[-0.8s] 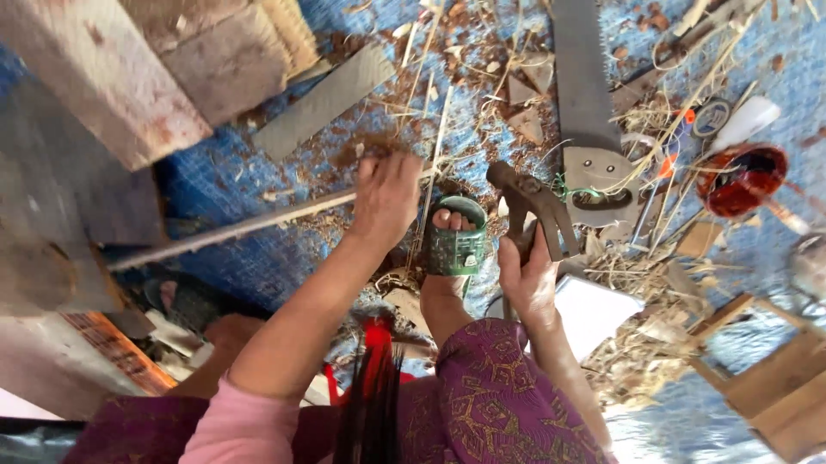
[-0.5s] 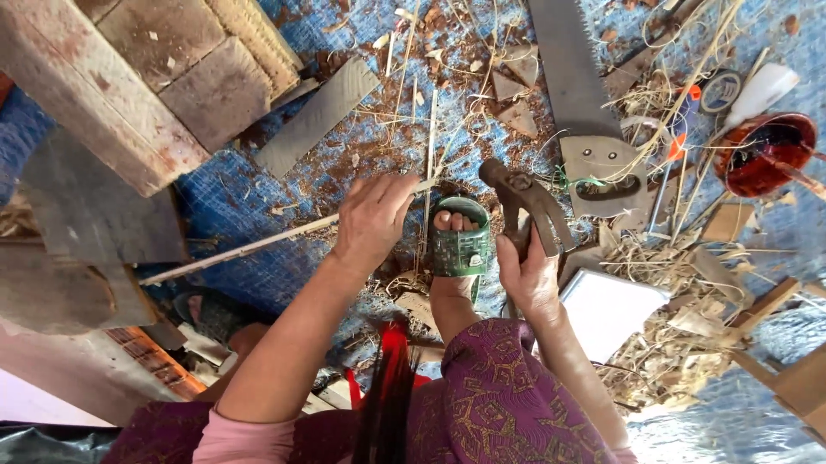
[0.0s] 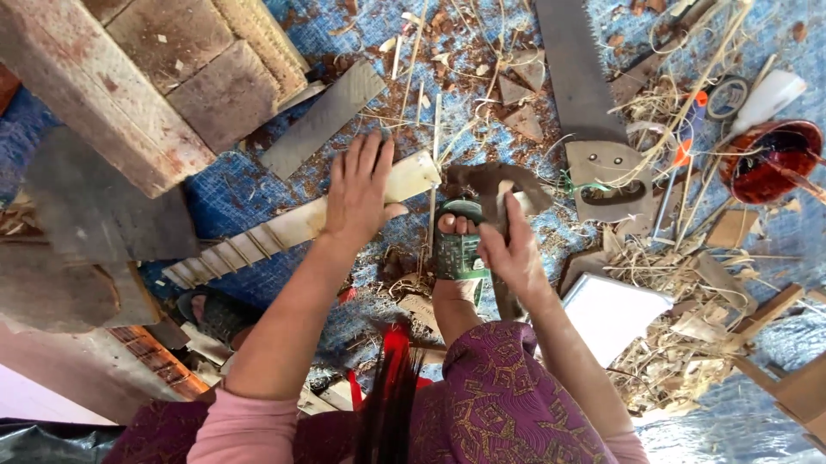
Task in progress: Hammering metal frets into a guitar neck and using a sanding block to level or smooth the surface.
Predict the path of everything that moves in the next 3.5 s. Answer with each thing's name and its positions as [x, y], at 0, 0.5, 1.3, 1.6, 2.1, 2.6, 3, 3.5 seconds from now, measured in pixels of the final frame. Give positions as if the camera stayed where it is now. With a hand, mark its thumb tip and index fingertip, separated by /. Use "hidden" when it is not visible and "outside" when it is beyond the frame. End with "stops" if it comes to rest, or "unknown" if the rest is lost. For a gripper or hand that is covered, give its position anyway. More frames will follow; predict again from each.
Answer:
pale wooden fretboard with frets: [305, 222] [294, 226] [286, 228] [284, 229] [280, 232] [284, 231] [275, 232] [275, 231]
claw hammer: [497, 219] [466, 204] [460, 198] [453, 195] [456, 199] [461, 216] [421, 213] [466, 212]
left hand: [403, 201]/[391, 142] [403, 203]/[387, 154] [401, 202]/[383, 155] [400, 200]/[382, 153] [398, 200]/[377, 154] [392, 200]/[370, 153] stops
right hand: [485, 227]/[503, 197] [463, 203]/[471, 174] [459, 197]/[457, 177] [451, 195]/[446, 178] [452, 201]/[447, 175] [442, 239]/[453, 204] [431, 234]/[430, 194] [450, 237]/[466, 198]

